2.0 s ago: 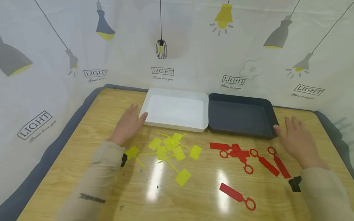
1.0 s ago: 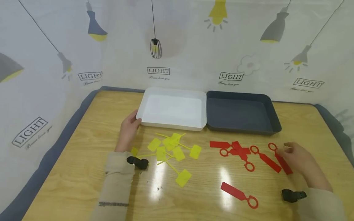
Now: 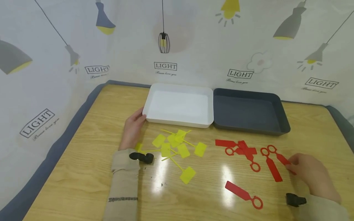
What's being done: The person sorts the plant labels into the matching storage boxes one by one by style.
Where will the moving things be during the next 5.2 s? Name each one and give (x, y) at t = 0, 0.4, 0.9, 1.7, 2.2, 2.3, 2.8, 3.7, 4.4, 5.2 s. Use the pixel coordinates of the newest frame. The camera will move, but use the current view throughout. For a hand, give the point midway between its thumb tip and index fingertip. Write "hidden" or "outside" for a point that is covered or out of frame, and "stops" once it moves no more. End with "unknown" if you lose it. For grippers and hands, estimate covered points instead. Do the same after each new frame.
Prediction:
red ring-top plant label: (282, 159) (276, 157) (276, 157) (277, 134) (268, 119) (269, 117) (273, 112) (268, 115) (261, 120) (259, 119)
right hand: (282, 163) (277, 161) (276, 161) (269, 140) (263, 125) (265, 122) (269, 118) (265, 120) (258, 123) (254, 124)

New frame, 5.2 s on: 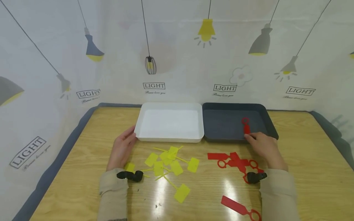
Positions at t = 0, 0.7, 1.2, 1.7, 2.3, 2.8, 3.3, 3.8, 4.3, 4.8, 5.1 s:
red ring-top plant label: (241, 209) (241, 209) (241, 209) (241, 209) (241, 209) (241, 209) (241, 209) (241, 209) (232, 204) stops
right hand: (243, 133) (242, 134) (242, 133) (244, 131) (241, 127) (237, 133) (230, 155) (224, 181) (226, 196) (229, 204) (231, 205)

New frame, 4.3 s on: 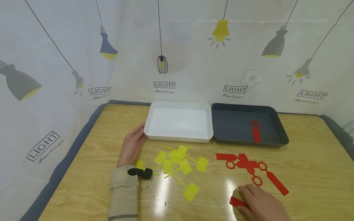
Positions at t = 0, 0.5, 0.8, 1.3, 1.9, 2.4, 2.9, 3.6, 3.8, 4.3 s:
red ring-top plant label: (240, 204) (240, 205) (240, 206) (238, 205) (230, 194) (231, 175) (235, 156) (236, 138) (238, 133) (241, 123)
right hand: (235, 196) (237, 205) (239, 205) (237, 206) (230, 199) (231, 179) (233, 154) (235, 140) (237, 136) (239, 127)

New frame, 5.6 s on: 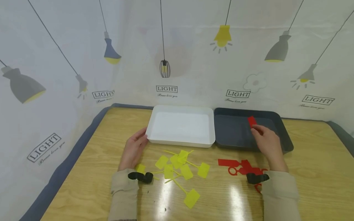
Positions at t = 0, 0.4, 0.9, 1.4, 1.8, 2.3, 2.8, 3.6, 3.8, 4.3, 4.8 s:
red ring-top plant label: (253, 124) (250, 128) (248, 128) (247, 129) (248, 129) stops
right hand: (249, 126) (245, 130) (243, 131) (241, 133) (240, 134) (239, 135) (241, 134) (247, 126) (252, 127) (263, 136) (260, 142)

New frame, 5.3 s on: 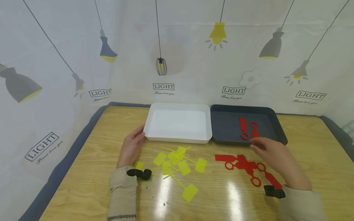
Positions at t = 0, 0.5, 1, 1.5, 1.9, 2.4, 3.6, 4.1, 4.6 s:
red ring-top plant label: (230, 158) (230, 158) (230, 158) (231, 158) (231, 159) (232, 157) (242, 136) (250, 132) (256, 126)
right hand: (246, 143) (242, 153) (240, 157) (238, 157) (237, 158) (238, 159) (250, 133) (259, 130) (262, 128)

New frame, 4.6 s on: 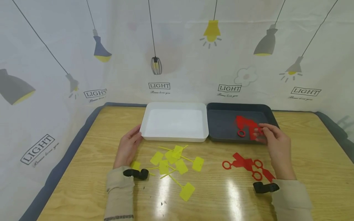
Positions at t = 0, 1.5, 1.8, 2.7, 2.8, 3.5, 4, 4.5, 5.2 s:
red ring-top plant label: (252, 124) (257, 125) stops
right hand: (258, 126) (255, 131) (255, 130) (254, 129) (253, 129) (250, 132) (250, 132) (249, 132) (251, 130)

